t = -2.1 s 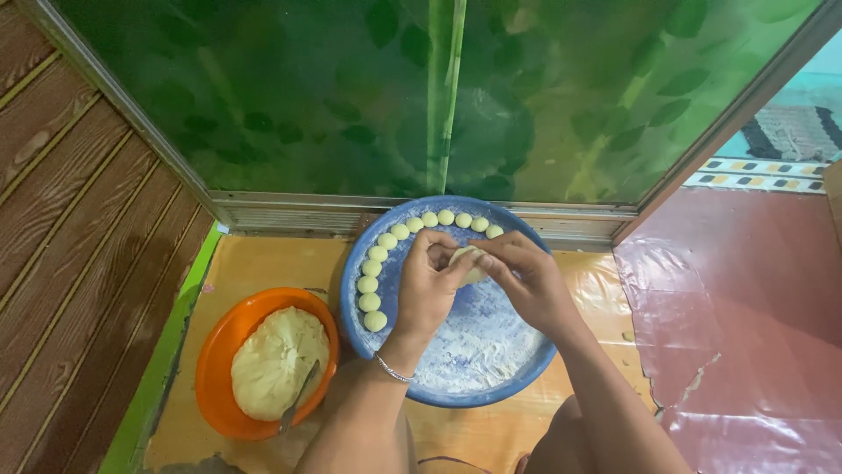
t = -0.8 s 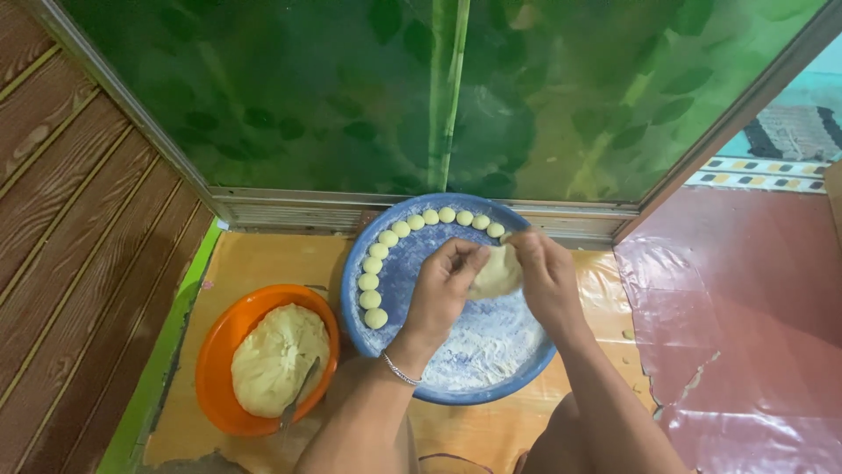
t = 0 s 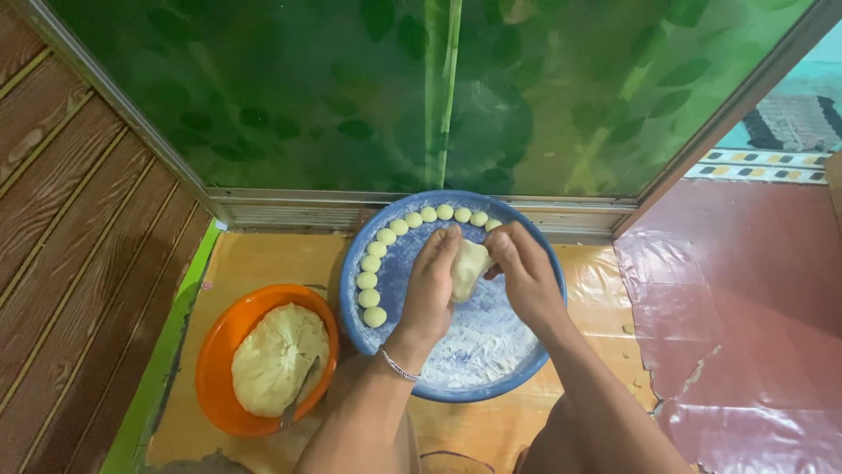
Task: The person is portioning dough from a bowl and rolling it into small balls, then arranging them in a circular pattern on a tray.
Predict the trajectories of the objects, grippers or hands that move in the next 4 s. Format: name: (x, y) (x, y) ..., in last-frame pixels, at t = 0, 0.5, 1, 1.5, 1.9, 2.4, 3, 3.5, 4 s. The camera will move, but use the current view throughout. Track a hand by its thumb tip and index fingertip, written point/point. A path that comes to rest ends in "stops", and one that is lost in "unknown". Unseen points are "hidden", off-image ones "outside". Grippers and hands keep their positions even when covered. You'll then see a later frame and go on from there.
palm-sized piece of pale dough: (468, 269) (470, 274) (483, 279) (483, 280) (480, 270) (480, 260) (489, 271) (491, 266) (484, 265)
left hand: (451, 225)/(460, 249) (468, 232)/(466, 267) (479, 239)/(477, 273) (472, 244)/(474, 250) (464, 241)/(457, 226) (464, 237)/(468, 238) (480, 250)/(474, 254) (483, 258)/(471, 236) (475, 248)/(461, 225)
right hand: (501, 232)/(484, 250) (491, 237)/(471, 244) (505, 238)/(491, 257) (498, 239)/(489, 250) (492, 240)/(488, 250) (499, 233)/(484, 241) (484, 263)/(488, 242) (499, 246)/(494, 239) (481, 267)/(481, 250)

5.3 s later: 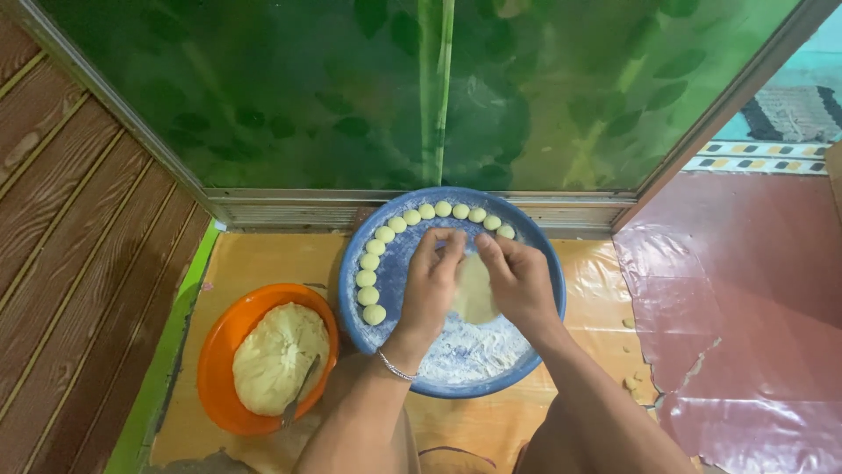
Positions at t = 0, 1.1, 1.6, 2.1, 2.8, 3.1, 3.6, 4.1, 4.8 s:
palm-sized piece of pale dough: (475, 287) (473, 275) (468, 275) (473, 280) (470, 281) (495, 272) (480, 273) (469, 273) (483, 267)
left hand: (458, 232)/(467, 246) (462, 234)/(471, 261) (466, 233)/(468, 253) (477, 241)/(482, 260) (465, 240)/(463, 235) (481, 260)/(485, 263) (471, 241)/(477, 258) (459, 235)/(468, 246) (471, 238)/(475, 256)
right hand: (483, 241)/(486, 283) (487, 241)/(489, 268) (504, 228)/(477, 241) (499, 226)/(476, 243) (480, 239)/(478, 262) (511, 227)/(504, 240) (490, 236)/(488, 251) (477, 247)/(476, 264) (493, 233)/(487, 243)

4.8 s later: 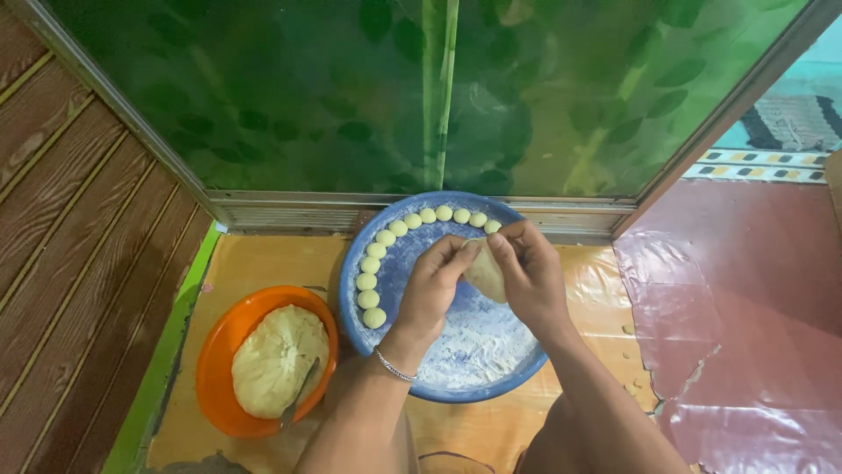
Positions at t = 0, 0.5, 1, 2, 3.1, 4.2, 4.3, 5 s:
palm-sized piece of pale dough: (485, 270) (477, 272) (478, 278) (488, 275) (479, 262) (479, 274) (478, 265) (467, 274)
left hand: (474, 241)/(478, 259) (466, 230)/(475, 253) (473, 242)/(475, 270) (477, 245)/(483, 264) (469, 242)/(474, 262) (485, 255)/(477, 253) (478, 248)/(470, 243) (468, 244)/(447, 220)
right hand: (496, 237)/(490, 246) (487, 244)/(486, 260) (489, 240)/(480, 258) (503, 232)/(497, 246) (497, 236)/(472, 250) (509, 233)/(482, 242) (491, 244)/(490, 255) (474, 259)/(476, 245)

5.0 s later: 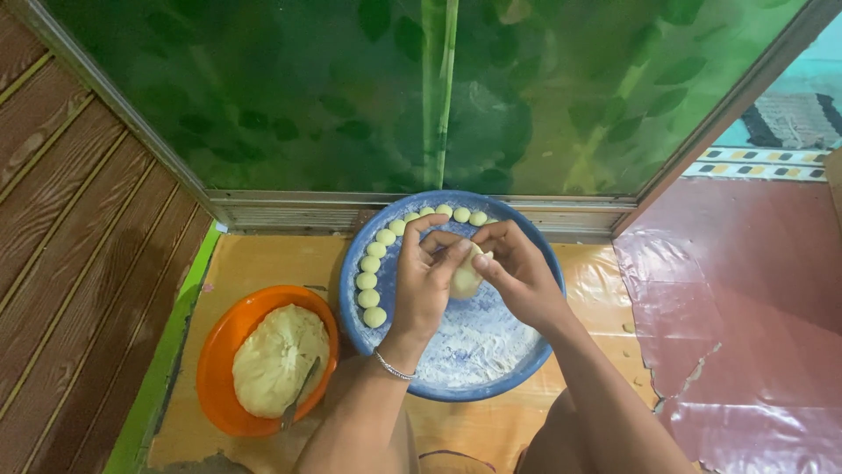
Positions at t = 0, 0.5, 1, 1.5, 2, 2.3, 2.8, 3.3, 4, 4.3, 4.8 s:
palm-sized piece of pale dough: (466, 273) (467, 271) (466, 275) (472, 279) (477, 273) (483, 260) (486, 250) (479, 264) (486, 272) (470, 274) (472, 277)
left hand: (467, 243)/(445, 219) (467, 245)/(454, 222) (466, 246)/(457, 224) (464, 240)/(448, 220) (474, 247)/(468, 226) (461, 245)/(458, 230) (469, 237)/(472, 249) (469, 237)/(472, 245) (478, 247)/(483, 258) stops
right hand: (473, 257)/(474, 244) (485, 248)/(467, 246) (480, 249)/(473, 247) (482, 246)/(481, 247) (490, 244)/(483, 247) (494, 236)/(495, 220) (501, 232)/(511, 210) (496, 232)/(489, 250) (499, 237)/(500, 249) (498, 239)/(474, 255) (482, 251)/(479, 263)

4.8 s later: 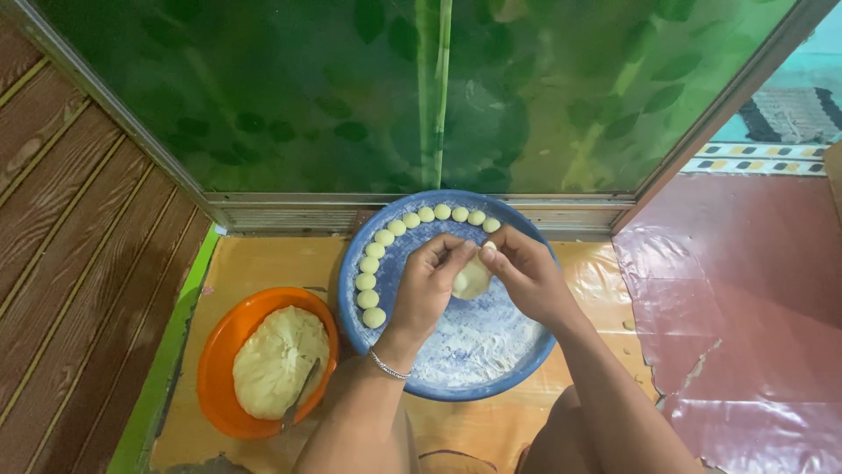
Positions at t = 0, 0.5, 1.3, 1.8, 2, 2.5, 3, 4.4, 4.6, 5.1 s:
palm-sized piece of pale dough: (471, 275) (470, 273) (481, 266) (482, 264) (481, 256) (475, 259) (482, 259) (469, 264) (472, 273) (471, 272)
left hand: (471, 243)/(476, 258) (467, 238)/(465, 227) (476, 250)/(473, 243) (473, 241)/(473, 244) (471, 240)/(472, 256) (475, 242)/(476, 252) (481, 243)/(475, 250) (465, 230)/(469, 252) (457, 232)/(467, 258) (466, 234)/(470, 269)
right hand: (480, 249)/(478, 261) (482, 253)/(473, 265) (491, 240)/(489, 270) (496, 239)/(481, 248) (499, 240)/(483, 241) (492, 239)/(479, 243) (488, 236)/(493, 243) (499, 227)/(480, 231) (480, 243)/(477, 258) (482, 242)/(474, 252)

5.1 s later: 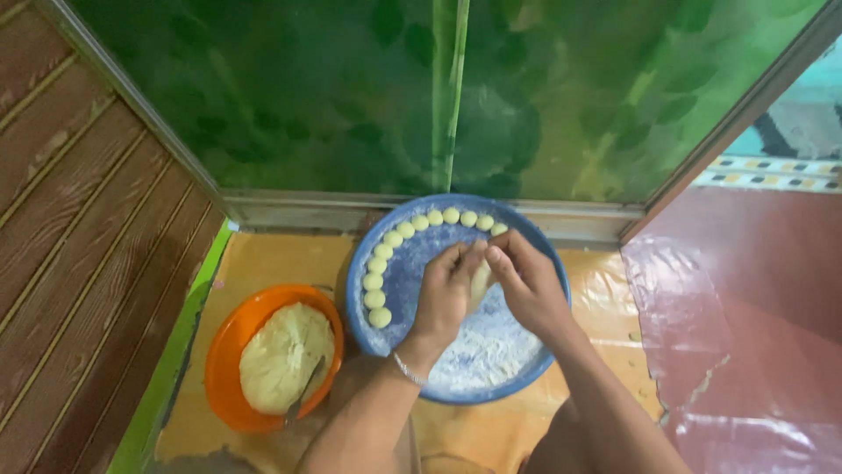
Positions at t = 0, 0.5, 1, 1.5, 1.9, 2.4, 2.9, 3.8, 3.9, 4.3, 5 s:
palm-sized piece of pale dough: (479, 279) (485, 278) (494, 273) (476, 279) (477, 290) (469, 270) (479, 273) (473, 270) (470, 275) (489, 264) (475, 282)
left hand: (475, 242)/(477, 276) (473, 237)/(477, 263) (473, 245)/(486, 254) (464, 237)/(474, 257) (482, 257)/(485, 267) (467, 246)/(462, 236) (483, 249)/(481, 253) (476, 246)/(479, 260) (477, 245)/(479, 257) (472, 242)/(477, 268) (485, 248)/(484, 253)
right hand: (490, 250)/(482, 260) (499, 247)/(493, 253) (513, 232)/(512, 257) (490, 252)/(486, 265) (485, 250)/(475, 255) (483, 259)/(479, 269) (498, 245)/(485, 257) (520, 234)/(490, 239) (501, 242)/(476, 254) (517, 234)/(496, 244) (519, 229)/(490, 233)

